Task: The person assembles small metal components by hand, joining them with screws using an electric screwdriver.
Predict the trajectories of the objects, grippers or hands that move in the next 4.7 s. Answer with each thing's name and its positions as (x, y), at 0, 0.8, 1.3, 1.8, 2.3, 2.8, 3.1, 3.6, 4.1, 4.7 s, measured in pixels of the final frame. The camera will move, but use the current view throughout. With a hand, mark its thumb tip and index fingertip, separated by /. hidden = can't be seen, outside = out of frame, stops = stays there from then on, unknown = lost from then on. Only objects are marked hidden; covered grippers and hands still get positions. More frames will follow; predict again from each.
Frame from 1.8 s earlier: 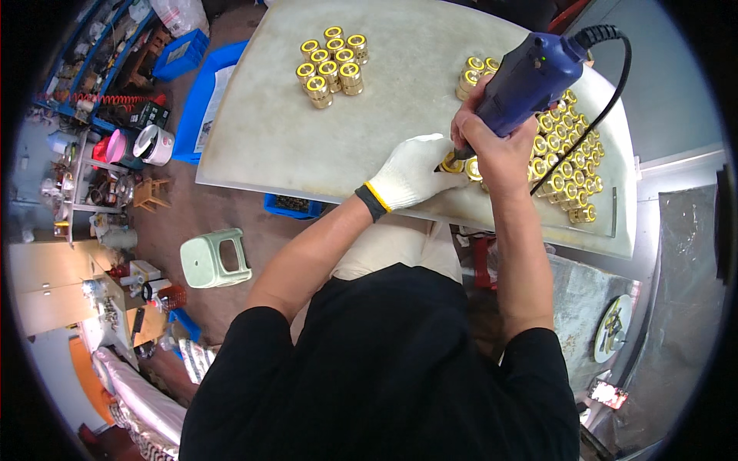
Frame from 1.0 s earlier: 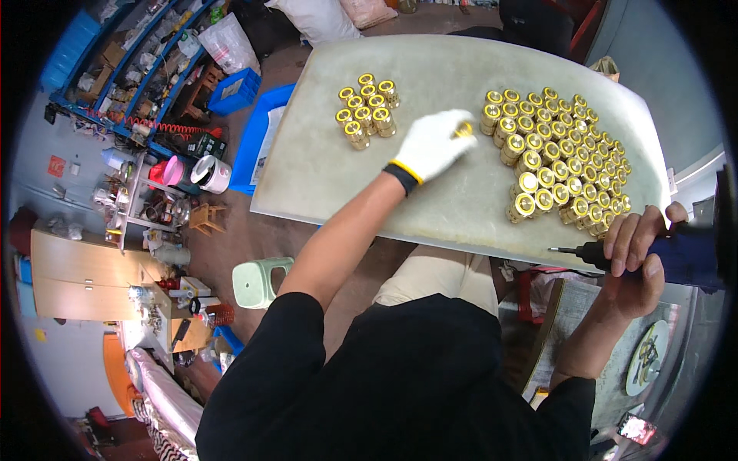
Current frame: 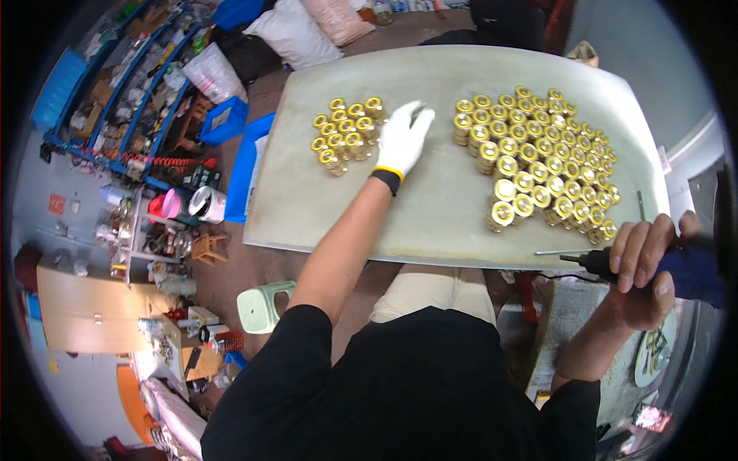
blue electric screwdriver: (687, 272) (690, 264) (671, 262) (617, 202) (584, 147) (532, 130) (525, 131) (508, 123) (465, 117) (477, 117)
brass cylinder: hidden (446, 146) (424, 177) (423, 201) (426, 200) (451, 203) (456, 202) stops
brass cylinder: hidden (466, 154) (440, 186) (442, 189) (450, 193) (468, 203) stops
brass cylinder: hidden (501, 131) (474, 162) stops
brass cylinder: hidden (485, 162) (462, 185) (429, 202) stops
left hand: (431, 114)/(418, 103) (503, 124)/(478, 121) (471, 162)/(459, 151) (436, 181)/(439, 174) (467, 167)/(474, 170) (452, 228)/(462, 190) (458, 216)/(446, 188) (466, 211)/(450, 189) (465, 211)/(452, 201) (463, 217)/(458, 192)
right hand: (664, 284)/(681, 203) (661, 285)/(682, 199) (632, 279)/(649, 193) (544, 213)/(561, 152) (519, 160)/(532, 112) (468, 144)/(482, 108) (464, 145)/(478, 109) (450, 147)/(459, 112) (414, 172)/(420, 142) (428, 170)/(420, 123)

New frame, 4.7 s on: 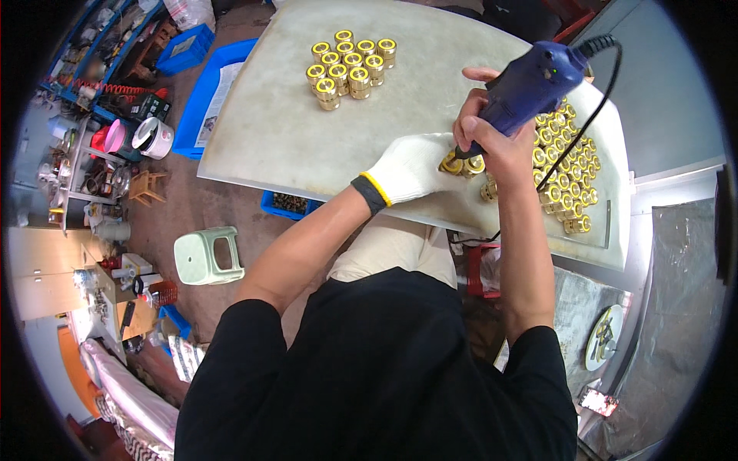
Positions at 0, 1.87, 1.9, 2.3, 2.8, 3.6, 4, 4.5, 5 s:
blue electric screwdriver: (527, 89) (569, 106) (569, 107) (567, 109) (545, 98) (651, 218) (668, 252) stops
brass cylinder: (452, 164) hidden hidden hidden hidden hidden hidden hidden (357, 99)
brass cylinder: (474, 165) (474, 164) (474, 165) (474, 163) (474, 163) (470, 167) (468, 158) (398, 87) (397, 80)
left hand: (461, 179)/(456, 153) (476, 179)/(470, 145) (479, 180)/(474, 148) (480, 178)/(467, 157) (483, 175)/(460, 157) (471, 190)/(479, 150) (467, 172)/(466, 153) (407, 98)/(399, 81) (407, 119)/(400, 92)
right hand: (463, 122)/(462, 73) (513, 109)/(524, 79) (514, 110)/(525, 80) (513, 112)/(522, 80) (485, 120)/(493, 92) (619, 201)/(632, 158) (652, 246)/(668, 199) (659, 248)/(673, 202) (659, 250)/(675, 201)

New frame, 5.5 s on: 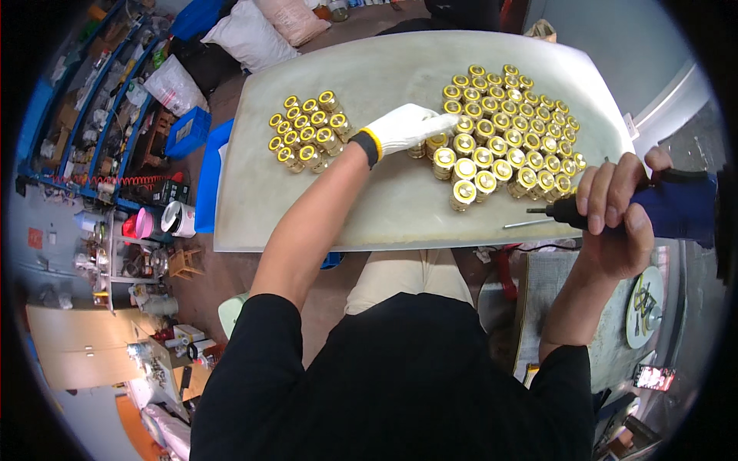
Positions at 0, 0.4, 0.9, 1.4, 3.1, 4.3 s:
blue electric screwdriver: (666, 210) (626, 170) (529, 125) (494, 118) (474, 102) (448, 99)
brass cylinder: (416, 150) (403, 196) (445, 197) (449, 198) (424, 191) (393, 192)
brass cylinder: (436, 144) (422, 194) hidden hidden hidden hidden
brass cylinder: (444, 163) (441, 198) (464, 197) stops
left hand: (454, 122)/(442, 133) (442, 180)/(437, 177) (452, 214)/(438, 192) (448, 210)/(444, 188) (434, 209)/(425, 184) (407, 206)/(407, 164)
right hand: (639, 217)/(646, 131) (564, 180)/(571, 109) (461, 148)/(469, 108) (430, 166)/(433, 130) (415, 141)/(415, 101) (387, 154)/(377, 104)

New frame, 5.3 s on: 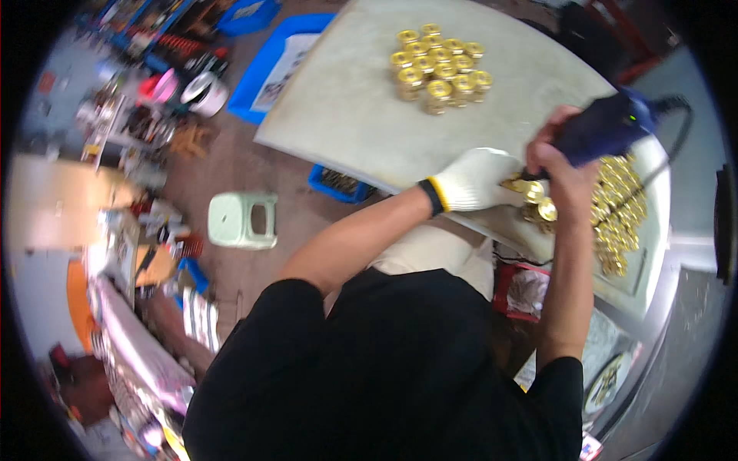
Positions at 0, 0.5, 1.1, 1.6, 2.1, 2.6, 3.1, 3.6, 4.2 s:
blue electric screwdriver: (600, 130) (645, 171) (689, 297) (688, 322) (689, 321) (688, 331) (699, 319) (694, 270) (664, 227)
brass cylinder: (515, 184) (509, 189) hidden hidden (511, 91) (472, 54) hidden hidden hidden
brass cylinder: hidden hidden hidden hidden (532, 98) (492, 57) hidden hidden hidden
brass cylinder: (534, 194) (534, 194) (548, 209) (540, 105) (518, 106) (482, 68) hidden hidden hidden
brass cylinder: hidden hidden (558, 219) (558, 219) (558, 219) (558, 219) (558, 219) (548, 192) (570, 225)
left hand: (520, 198)/(513, 176) (518, 206)/(516, 170) (532, 227)/(547, 191) (539, 115)/(534, 94) (547, 170)/(554, 131) (525, 87)/(502, 54) (554, 235)/(556, 166) (556, 210)/(568, 158) (567, 242)/(571, 214)
right hand: (535, 148)/(546, 113) (603, 161)/(612, 121) (670, 294)/(694, 243) (681, 319)/(699, 275) (680, 323)/(703, 275) (676, 336)/(699, 289) (687, 309)/(710, 263) (671, 246)/(682, 212) (632, 214)/(642, 184)

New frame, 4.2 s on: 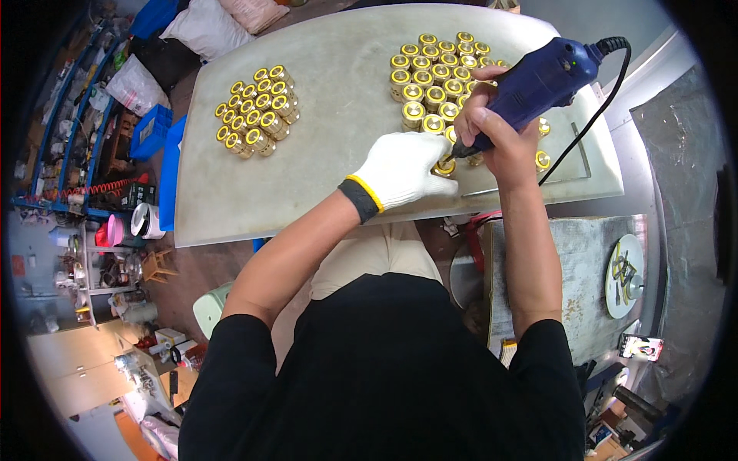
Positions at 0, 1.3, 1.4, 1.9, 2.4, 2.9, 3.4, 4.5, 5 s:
blue electric screwdriver: (535, 89) (511, 88) (511, 87) (513, 91) (495, 84) (466, 76) (474, 72) stops
brass cylinder: (444, 166) (447, 168) (448, 166) (419, 164) (423, 165) stops
left hand: (451, 184)/(443, 153) (450, 184)/(438, 163) (449, 182)/(440, 161) (432, 182)/(429, 151) (431, 181)/(427, 157) stops
right hand: (472, 109)/(474, 69) (447, 123)/(449, 91) (449, 127)/(446, 87) (443, 117)/(442, 66) (428, 121)/(423, 75) (398, 138)/(402, 96) (411, 127)/(400, 80) (408, 128)/(406, 87) (404, 133)/(405, 91)

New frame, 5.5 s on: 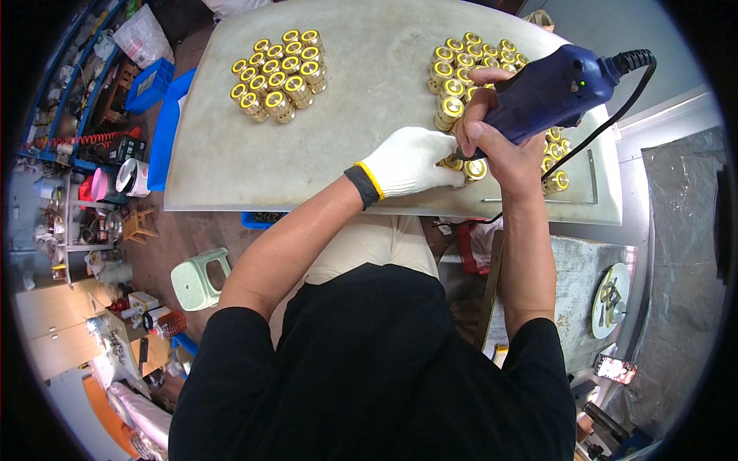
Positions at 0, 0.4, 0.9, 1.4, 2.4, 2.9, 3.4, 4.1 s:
blue electric screwdriver: (544, 97) (544, 99) (543, 96) (532, 93) (523, 80) (508, 74) (500, 79) (676, 196)
brass cylinder: (453, 163) (452, 163) (450, 164) (451, 163) (427, 159) (430, 162) (430, 163) (452, 160)
brass cylinder: (474, 169) (474, 169) (474, 169) (474, 169) (474, 169) (474, 169) (474, 169) (455, 184)
left hand: (460, 180)/(451, 157) (461, 177)/(454, 157) (461, 178)/(460, 157) (458, 178)/(452, 157) (432, 175)/(434, 147) (440, 176)/(430, 154) (441, 173)/(429, 158) (452, 199)/(464, 138)
right hand: (465, 127)/(467, 75) (464, 126)/(468, 77) (463, 125)/(467, 77) (452, 126)/(464, 88) (445, 113)/(445, 61) (429, 113)/(433, 75) (422, 119)/(434, 88) (665, 188)/(675, 120)

